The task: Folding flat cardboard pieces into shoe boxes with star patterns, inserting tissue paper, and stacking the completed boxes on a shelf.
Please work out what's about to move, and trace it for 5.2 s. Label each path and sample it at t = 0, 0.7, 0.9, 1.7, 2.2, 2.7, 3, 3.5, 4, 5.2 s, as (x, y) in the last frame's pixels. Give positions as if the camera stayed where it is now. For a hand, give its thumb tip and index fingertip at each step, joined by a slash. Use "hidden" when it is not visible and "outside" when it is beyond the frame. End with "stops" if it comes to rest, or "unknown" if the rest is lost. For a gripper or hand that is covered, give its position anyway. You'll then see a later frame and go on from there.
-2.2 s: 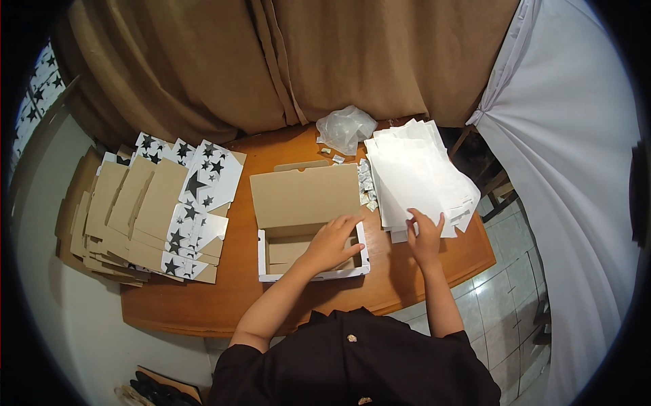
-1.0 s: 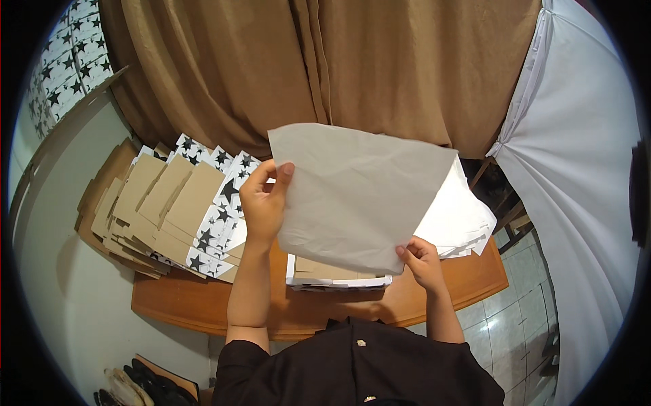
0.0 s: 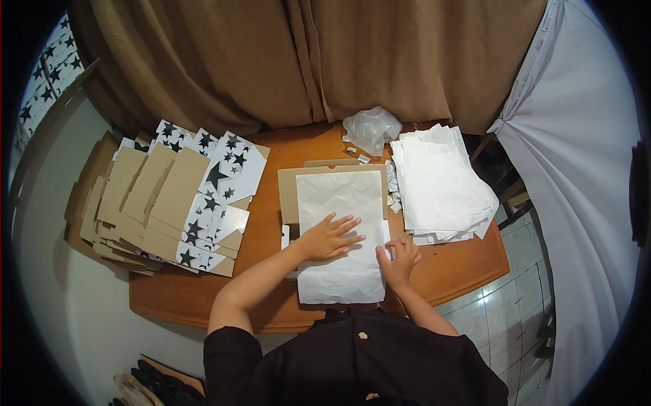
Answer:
star-patterned shoe box: (334, 231) (334, 231) (334, 231) (334, 231) (334, 231) (334, 231) (334, 231) (334, 231) (334, 231) (336, 248)
white tissue paper sheet: (341, 235) (338, 258) (338, 259) (342, 249) (338, 250) (337, 251) (349, 252) (347, 254) (337, 254) (339, 254)
small silica gel packet: (395, 207) (395, 207) (395, 207) hidden hidden (351, 240) (369, 222) (379, 233) (346, 249) hidden
left hand: (349, 252)/(363, 238) (345, 264)/(357, 258) (346, 263)/(354, 255) (332, 264)/(331, 259) (337, 282)/(339, 277) (333, 261)/(332, 261) (335, 243)/(334, 232) (331, 240)/(333, 238) (326, 259)/(328, 253) (337, 290)/(340, 285)
right hand: (381, 251)/(388, 247) (400, 243)/(401, 238) (404, 235)/(405, 229) (395, 231)/(397, 230) (350, 251)/(349, 252) (354, 239)/(354, 243) (376, 219)/(375, 222) (386, 233)/(384, 233) (362, 259)/(356, 251) (371, 245)/(401, 213)

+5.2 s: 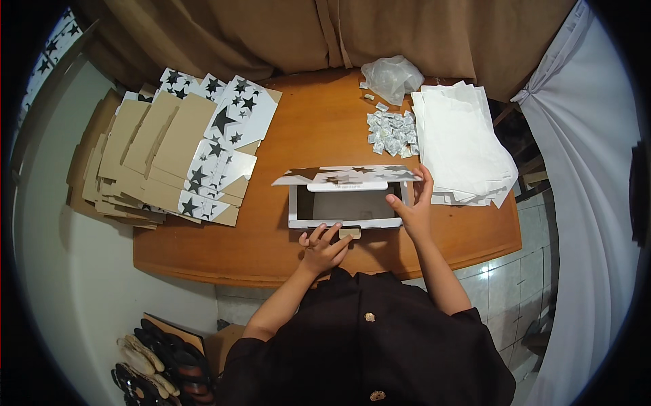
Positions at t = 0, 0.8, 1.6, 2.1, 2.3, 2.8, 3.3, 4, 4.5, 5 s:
star-patterned shoe box: (348, 198) (347, 197) (349, 192) (349, 188) (348, 187) (348, 188) (347, 183) (342, 184) (233, 170) (96, 163)
left hand: (345, 245)/(349, 239) (329, 237)/(324, 224) (325, 227)/(325, 214) (328, 223)/(327, 211) (327, 223)/(326, 211) (327, 223)/(326, 211) (326, 221)/(326, 209) (299, 216)/(294, 209) (188, 241)/(186, 227) (82, 269)/(57, 253)
right hand: (387, 197)/(421, 166) (377, 226)/(390, 207) (384, 221)/(387, 205) (357, 229)/(357, 224) (360, 227)/(357, 222) (362, 225)/(356, 219) (358, 213)/(357, 202) (398, 203)/(400, 189) (317, 207)/(348, 150) (178, 181)/(207, 115)

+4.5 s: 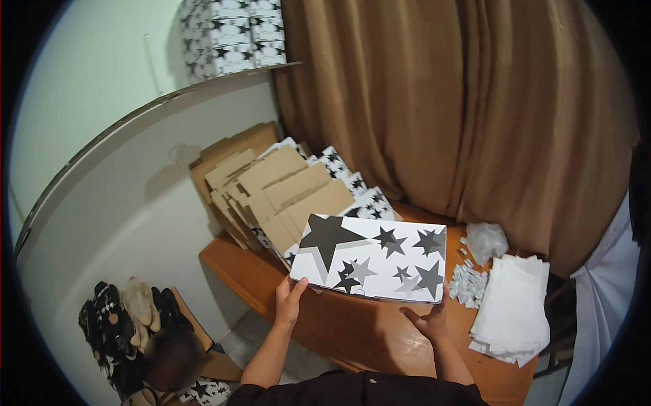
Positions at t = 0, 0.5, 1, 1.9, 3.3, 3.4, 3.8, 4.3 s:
star-patterned shoe box: (371, 259) (307, 188) (242, 55) (212, 53) (199, 60) stops
star-patterned cardboard box blank: (328, 206) (328, 206) (328, 206) (328, 206) (316, 225) (327, 227) (340, 229) (351, 229)
left hand: (304, 280)/(305, 270) (225, 233)/(195, 198) (183, 131)/(162, 99) (167, 122)/(158, 100) (287, 269)/(293, 259) (298, 284)/(310, 270) (309, 288)/(315, 271) (336, 282)/(345, 264)
right hand: (403, 311)/(446, 283) (344, 245)/(394, 225) (223, 100)/(251, 70) (192, 89)/(197, 67) (322, 256)/(331, 244) (332, 275)/(347, 261) (342, 292)/(356, 281) (355, 289)/(360, 286)

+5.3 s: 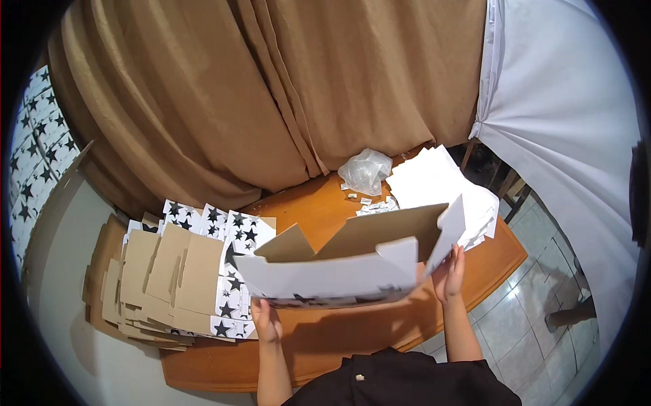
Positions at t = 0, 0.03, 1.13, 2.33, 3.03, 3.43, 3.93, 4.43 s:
star-patterned cardboard box blank: (351, 259) (351, 260) (379, 308) (381, 313) (378, 306) (375, 308) (375, 309) (371, 297)
left hand: (258, 300)/(258, 282) (256, 303)/(260, 282) (322, 289)/(332, 291) (380, 340)/(382, 315) (384, 315)/(376, 288) (375, 314)/(368, 314) (347, 309)/(341, 298) (348, 315)/(343, 297)
right hand: (461, 248)/(445, 236) (462, 251)/(444, 240) (441, 279)/(435, 272) (426, 305)/(441, 276) (442, 300)/(441, 284) (411, 311)/(411, 303) (412, 312)/(412, 300) (395, 283)/(402, 261)

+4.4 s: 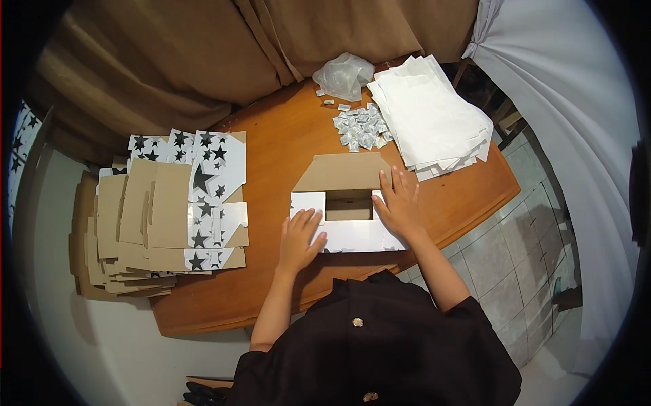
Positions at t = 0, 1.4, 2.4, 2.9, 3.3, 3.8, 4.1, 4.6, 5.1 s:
star-patterned cardboard box blank: (349, 213) (350, 219) (343, 201) (342, 205) (349, 200) (349, 208) (349, 205) (337, 208) (334, 206)
left hand: (324, 235)/(318, 214) (279, 202)/(282, 205) (308, 246)/(290, 225) (296, 245)/(286, 224) (347, 231)/(354, 213) (347, 240)/(346, 216) (346, 239)/(347, 216) (344, 223)/(340, 210) (385, 238)/(376, 235)
right hand: (376, 198)/(384, 173) (411, 183)/(403, 197) (402, 215)/(407, 205) (396, 212)/(392, 198) (361, 231)/(371, 206) (357, 232)/(370, 208) (348, 238)/(350, 214) (367, 212)/(353, 192) (442, 171)/(439, 160)

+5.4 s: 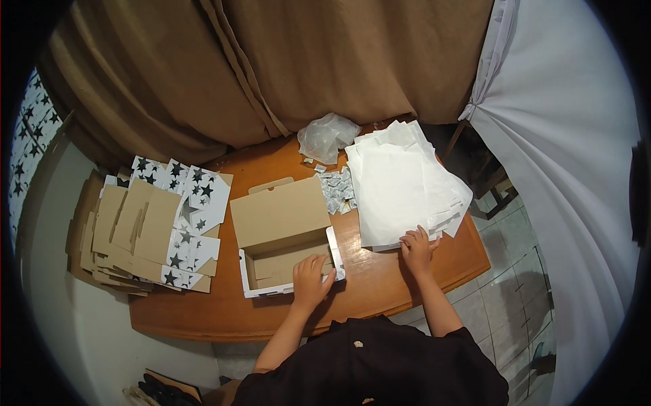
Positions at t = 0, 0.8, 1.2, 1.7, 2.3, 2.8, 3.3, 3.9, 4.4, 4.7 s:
star-patterned cardboard box blank: (289, 249) (291, 249) (291, 249) (291, 249) (291, 249) (291, 249) (291, 249) (290, 253) (300, 256) (301, 255)
white tissue paper sheet: (407, 191) (329, 230) (280, 239) (295, 249) (299, 250) (298, 260) (300, 271) stops
left hand: (333, 272)/(326, 258) (253, 239)/(251, 231) (228, 309)/(229, 303) (287, 317)/(292, 307) (306, 273)/(315, 258) (308, 276)/(318, 268) (317, 275)/(329, 260) (318, 276)/(328, 257) (311, 286)/(323, 264) (307, 286)/(321, 264)
right hand: (404, 244)/(403, 241) (366, 259)/(374, 232) (314, 206)/(307, 200) (316, 225)/(312, 209) (318, 264)/(314, 251) (315, 282)/(318, 273) (324, 290)/(320, 287) (317, 273)/(318, 270) (330, 269)/(337, 267) (332, 266)/(330, 257)

